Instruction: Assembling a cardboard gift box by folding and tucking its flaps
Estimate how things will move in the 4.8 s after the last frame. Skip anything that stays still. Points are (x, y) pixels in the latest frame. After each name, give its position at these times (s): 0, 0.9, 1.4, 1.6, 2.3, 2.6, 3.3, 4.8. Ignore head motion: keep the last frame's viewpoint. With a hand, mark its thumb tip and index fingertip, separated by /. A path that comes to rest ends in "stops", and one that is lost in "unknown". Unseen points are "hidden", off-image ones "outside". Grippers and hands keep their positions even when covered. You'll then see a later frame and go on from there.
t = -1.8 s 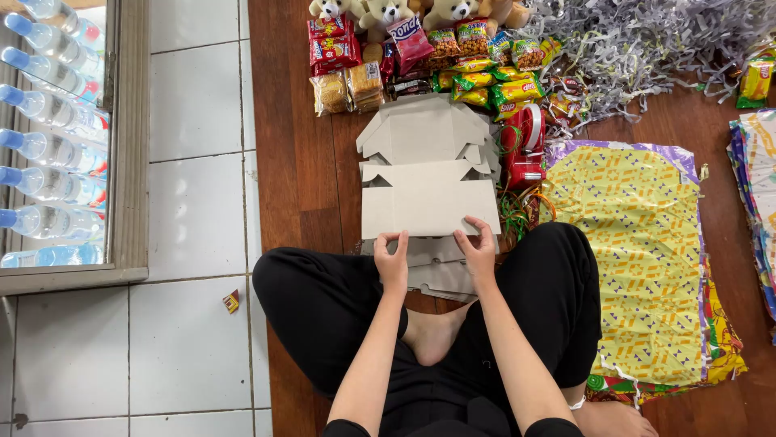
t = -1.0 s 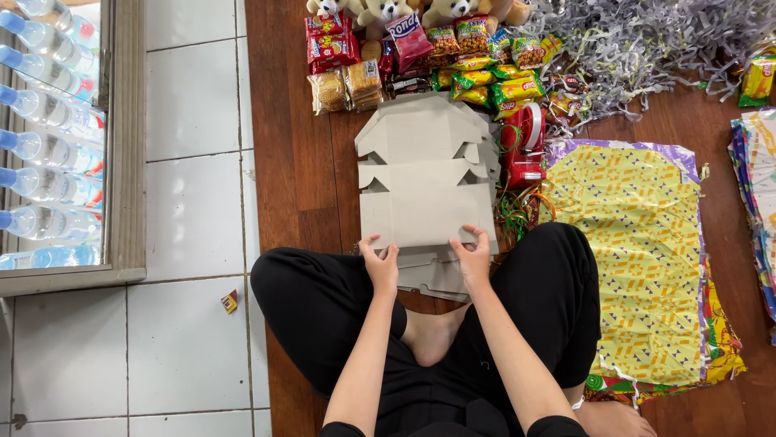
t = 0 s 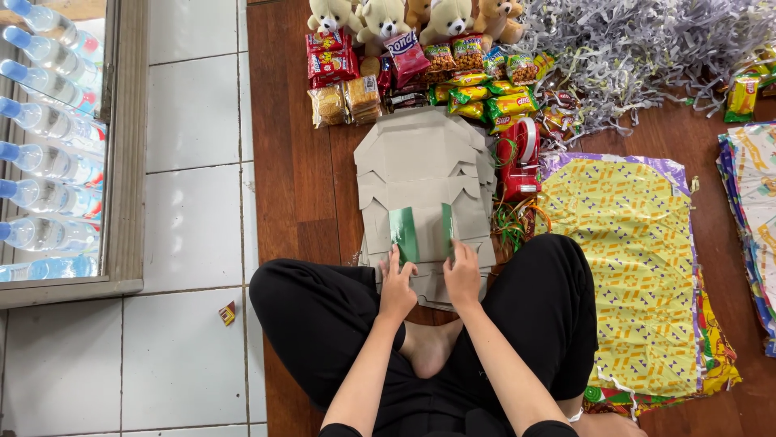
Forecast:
left hand: (403, 287)/(414, 277) (433, 259)/(411, 234) (430, 252)/(415, 241) (423, 252)/(413, 242) (421, 251)/(413, 242) (420, 252)/(413, 243) (420, 252)/(414, 245) (435, 254)/(414, 241)
right hand: (450, 260)/(453, 241) (439, 266)/(435, 236) (441, 252)/(437, 240) (441, 254)/(436, 222) (444, 237)/(434, 210) (444, 236)/(434, 209) (445, 238)/(435, 209) (443, 255)/(437, 227)

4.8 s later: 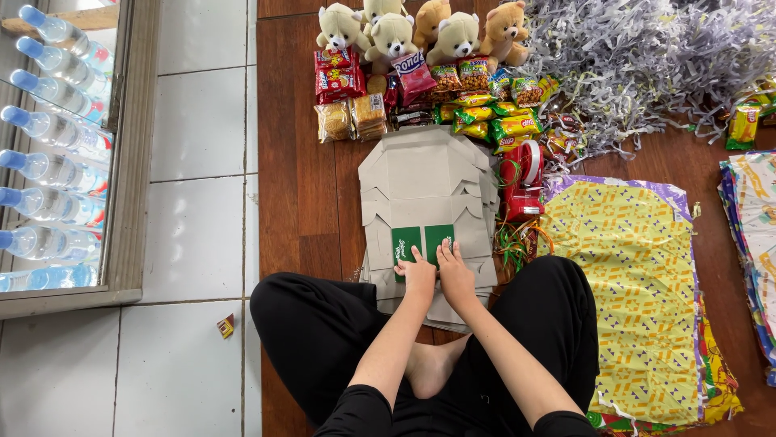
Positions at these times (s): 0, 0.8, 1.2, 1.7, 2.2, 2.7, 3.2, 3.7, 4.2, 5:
gray and green cardboard box blank: (422, 212) (422, 212) (423, 213) (422, 212) (421, 211) (421, 212) (424, 218) (424, 221) (424, 237) (427, 240)
left hand: (436, 272)/(416, 258) (430, 262)/(416, 250) (437, 267)/(417, 259) (427, 269)/(417, 261) (422, 270)/(416, 260) (429, 276)/(410, 251) (415, 286)/(404, 266) (400, 278)/(396, 266) (408, 301)/(406, 287) (440, 298)/(413, 268)
right hand: (445, 275)/(439, 247) (449, 276)/(441, 257) (449, 286)/(442, 268) (453, 301)/(442, 276) (442, 296)/(441, 279) (445, 285)/(440, 273) (450, 282)/(453, 265) (455, 279)/(459, 265) (449, 291)/(457, 273) (443, 297)/(463, 261)

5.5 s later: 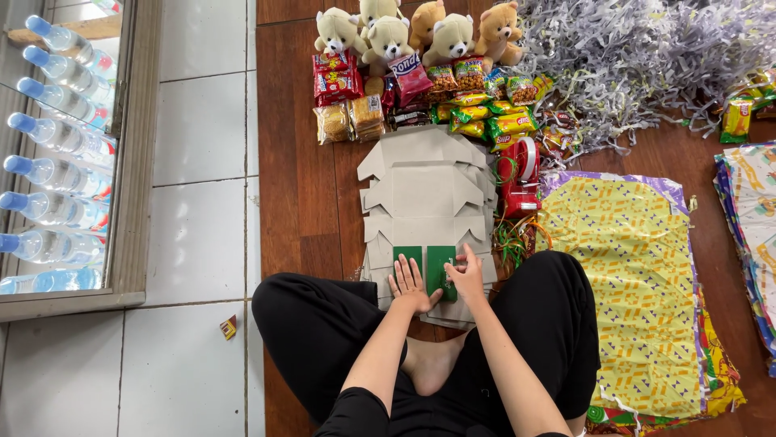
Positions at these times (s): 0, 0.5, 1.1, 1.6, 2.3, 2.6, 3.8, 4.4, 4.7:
right hand: (445, 266)/(466, 245) (444, 266)/(461, 241) (438, 269)/(450, 228) (438, 272)/(451, 217) (439, 270)/(452, 226) (440, 271)/(453, 233) (444, 273)/(448, 233) stops

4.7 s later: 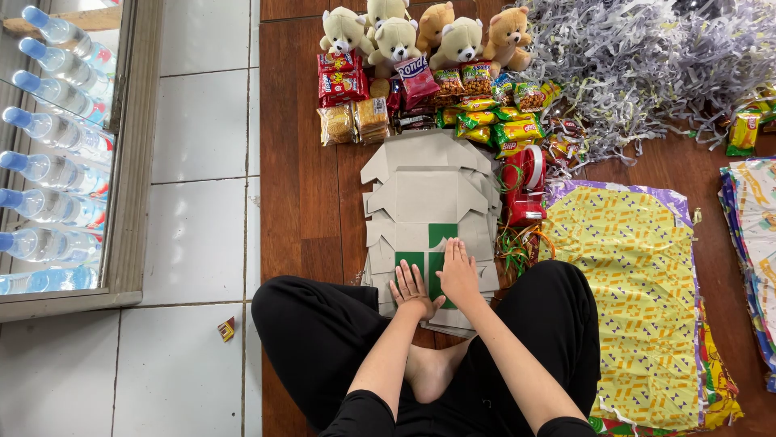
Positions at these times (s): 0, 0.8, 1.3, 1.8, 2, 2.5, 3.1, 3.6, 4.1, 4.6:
left hand: (444, 298)/(414, 267) (441, 296)/(411, 265) (442, 297)/(412, 265) (441, 300)/(411, 266) (440, 300)/(411, 267) (427, 297)/(411, 267) (396, 255)/(376, 233) (397, 251)/(401, 228) (385, 234)/(386, 223) (386, 243)/(382, 225)
right hand: (437, 275)/(450, 241) (424, 273)/(447, 244) (421, 276)/(447, 241) stops

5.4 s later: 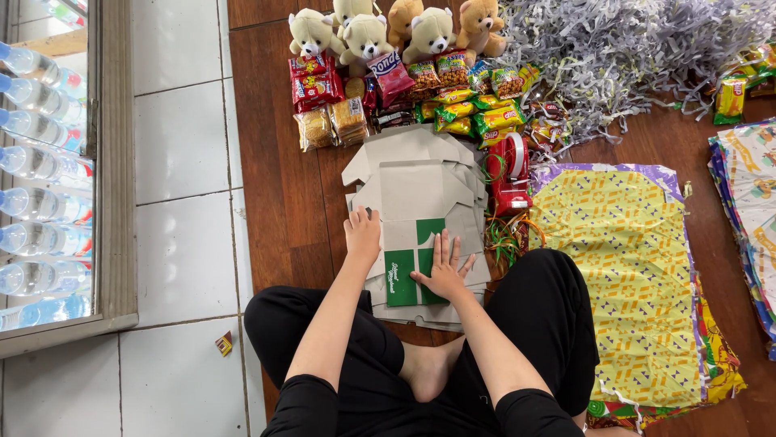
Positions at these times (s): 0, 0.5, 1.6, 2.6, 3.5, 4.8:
left hand: (373, 249)/(372, 221) (374, 251)/(375, 222) (416, 264)/(399, 238) (427, 264)/(402, 238) unknown

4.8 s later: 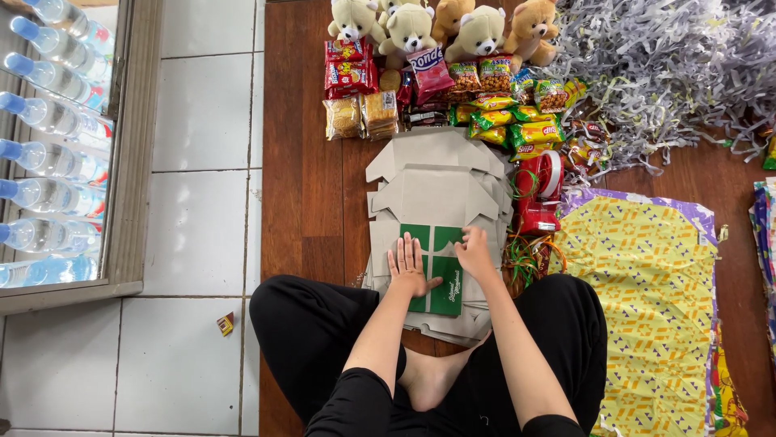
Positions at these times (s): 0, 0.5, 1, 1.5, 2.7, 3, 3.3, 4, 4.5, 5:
right hand: (458, 245)/(464, 231) (456, 232)/(469, 214) (456, 234)/(474, 216) (446, 241)/(459, 202) (456, 235)/(467, 177) (460, 228)/(466, 177) (451, 243)/(467, 185) (446, 242)/(465, 196) (447, 239)/(466, 204) (447, 237)/(465, 210)

